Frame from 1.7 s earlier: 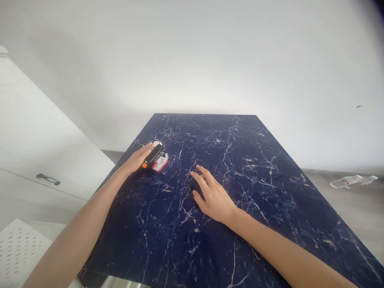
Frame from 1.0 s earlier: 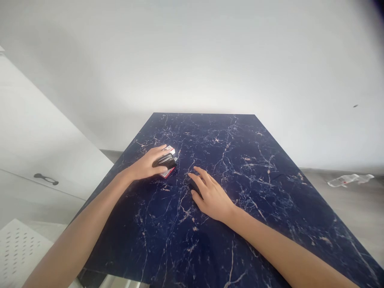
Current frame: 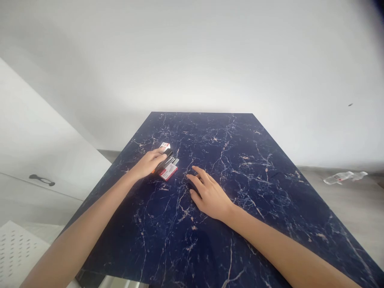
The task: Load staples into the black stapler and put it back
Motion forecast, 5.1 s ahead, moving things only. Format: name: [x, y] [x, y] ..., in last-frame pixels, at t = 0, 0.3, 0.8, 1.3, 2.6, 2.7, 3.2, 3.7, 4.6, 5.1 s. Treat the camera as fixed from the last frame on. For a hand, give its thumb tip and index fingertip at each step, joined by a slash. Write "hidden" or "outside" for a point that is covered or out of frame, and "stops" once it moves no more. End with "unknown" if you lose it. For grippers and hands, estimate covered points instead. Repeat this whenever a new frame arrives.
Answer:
black stapler with orange button: [165, 160] [163, 162] [163, 161] [196, 170] stops
red and white staple box: [169, 171] [170, 172] [169, 172] [197, 188] [205, 190] stops
small white box with black picture: [164, 146] [166, 146] [164, 146] [205, 159] [208, 162] stops
strip of silver staples: [176, 162] [179, 164] [179, 164] hidden [214, 186] [215, 185] [217, 188] [206, 193] [216, 170] [214, 174]
left hand: [167, 155]/[169, 155] [166, 155]/[168, 153] [163, 155]/[165, 146] [198, 172]/[205, 159] [182, 173]/[185, 166] [181, 172]/[185, 166] [181, 173]/[185, 165] [198, 198]/[206, 196] [179, 169]/[182, 168] [177, 166]/[177, 161]
right hand: [194, 189]/[187, 176] [194, 189]/[188, 177] [196, 189]/[189, 179] [214, 178]/[208, 170] [222, 185]/[218, 189] [222, 185]/[218, 189] [224, 188]/[221, 189] [208, 197]/[207, 195] [223, 171]/[219, 172] [221, 175]/[218, 177]

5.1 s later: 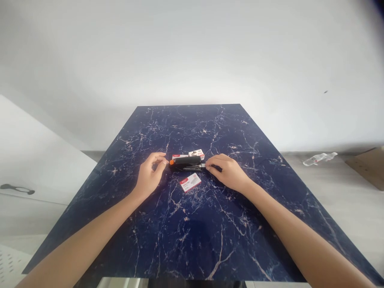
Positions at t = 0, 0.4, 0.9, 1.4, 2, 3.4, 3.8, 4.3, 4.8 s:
black stapler with orange button: [186, 162] [185, 163] [188, 164] [192, 167] [191, 167] [197, 173] stops
red and white staple box: [190, 182] [190, 182] [190, 182] [165, 202] [165, 195] [185, 179] stops
red and white staple box: [179, 156] [179, 156] [179, 156] [179, 156] [179, 156] [181, 159] [175, 166] [172, 170] [183, 179]
small white box with black picture: [196, 154] [196, 154] [196, 154] [196, 154] [196, 154] [201, 155] [203, 156] [206, 160] [206, 160]
left hand: [165, 161]/[166, 156] [174, 170]/[176, 159] [180, 174]/[179, 160] [174, 190]/[180, 173] [160, 201]/[164, 193] [177, 175]/[181, 164] [174, 176]/[177, 170] [175, 180]/[177, 159] [185, 192]/[188, 163]
right hand: [209, 166]/[207, 168] [208, 174]/[212, 178] [198, 177]/[203, 180] [201, 174]/[208, 180] [200, 173]/[199, 155] [209, 163]/[204, 154] [209, 166]/[204, 156] [208, 167]/[204, 159] [208, 167]/[207, 159]

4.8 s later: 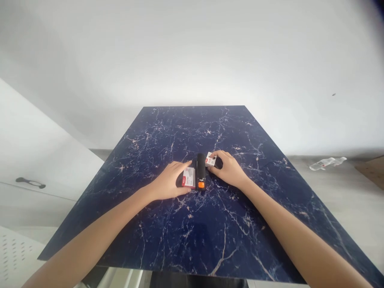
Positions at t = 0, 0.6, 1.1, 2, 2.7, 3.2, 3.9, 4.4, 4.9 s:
black stapler with orange button: [201, 171] [201, 171] [201, 171] [202, 169] [248, 151] [291, 147] [290, 151] stops
red and white staple box: [188, 186] [188, 186] [188, 186] [192, 187] [240, 165] [275, 161] stops
red and white staple box: [188, 176] [191, 176] [192, 178] [192, 179] [238, 159] [276, 157] stops
small white box with black picture: [211, 159] [196, 143] [189, 161] [192, 163] [236, 150] [274, 147] [268, 146] stops
left hand: [190, 189]/[193, 161] [196, 191]/[194, 158] [187, 182]/[187, 158] [190, 196]/[192, 158] [242, 174]/[235, 140] [280, 169]/[270, 137] [199, 153]/[203, 141] [204, 156]/[206, 150] [203, 157]/[205, 151]
right hand: [212, 165]/[211, 158] [198, 150]/[200, 143] [202, 156]/[199, 150] [203, 184]/[203, 163] [249, 156]/[250, 144] [291, 147]/[295, 139] [208, 157]/[201, 152] stops

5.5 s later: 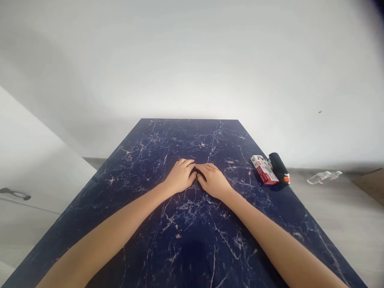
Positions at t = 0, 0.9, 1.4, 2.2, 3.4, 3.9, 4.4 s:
black stapler with orange button: [279, 168] [279, 168] [279, 168] hidden [129, 168] stops
red and white staple box: [268, 179] [268, 179] [268, 179] [268, 179] [113, 182] hidden hidden
red and white staple box: [268, 174] [268, 174] [268, 174] [268, 174] [113, 176] [115, 172] hidden
small white box with black picture: [259, 162] [259, 162] [259, 162] [259, 162] [122, 161] stops
left hand: [196, 172]/[198, 166] [195, 172]/[199, 166] [196, 172]/[199, 166] [138, 163]/[131, 174] [122, 164]/[126, 155] [124, 179]/[130, 159] [126, 170]/[127, 165]
right hand: [200, 174]/[193, 167] [200, 174]/[194, 173] [200, 174]/[197, 176] unknown

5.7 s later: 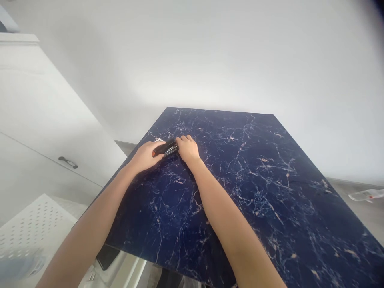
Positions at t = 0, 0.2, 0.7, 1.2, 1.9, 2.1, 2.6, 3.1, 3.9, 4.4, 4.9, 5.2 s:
red and white staple box: hidden hidden hidden [146, 152] [175, 160] [171, 164] stops
left hand: [163, 155]/[166, 143] [164, 155]/[166, 143] [153, 141]/[155, 139] [149, 153]/[146, 150] [176, 159]/[176, 154] [167, 152]/[168, 142] [168, 149]/[169, 142] [214, 187]/[222, 183] [212, 185]/[219, 182] stops
right hand: [182, 144]/[176, 144] [184, 144]/[178, 144] [194, 138]/[190, 138] [176, 148]/[174, 149] [184, 142]/[178, 140] [183, 142]/[177, 140] [178, 141]/[174, 140] [223, 169]/[216, 166] [229, 176]/[221, 174] stops

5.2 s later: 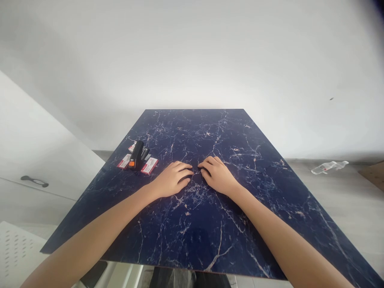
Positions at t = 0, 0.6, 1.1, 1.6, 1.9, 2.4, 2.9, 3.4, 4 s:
black stapler with orange button: [137, 154] [137, 154] [137, 154] [140, 155] [158, 163] [178, 182] [186, 177] stops
red and white staple box: [124, 162] [124, 162] [124, 162] [139, 167] [149, 171] [169, 178] stops
red and white staple box: [149, 166] [149, 166] [149, 166] [149, 165] [164, 175] [184, 199] stops
small white box with black picture: [133, 146] [133, 146] [133, 146] [150, 148] [159, 149] [189, 169] [185, 167] stops
strip of silver staples: [148, 157] [148, 157] [149, 157] [151, 157] [167, 165] [192, 189] [192, 189] [192, 189] [198, 192]
left hand: [189, 178]/[195, 175] [189, 179]/[195, 175] [171, 159]/[174, 160] [140, 147]/[142, 148] [159, 152]/[160, 152] [168, 185]/[176, 163] [173, 181]/[178, 165] [173, 173]/[177, 164] [173, 169]/[176, 163]
right hand: [203, 169]/[197, 167] [203, 168]/[198, 167] [203, 169]/[198, 167] [203, 169]/[198, 167] [203, 168]/[198, 167] [203, 171]/[199, 173] [198, 179]/[204, 180] [217, 170]/[217, 173] [202, 188]/[202, 191]

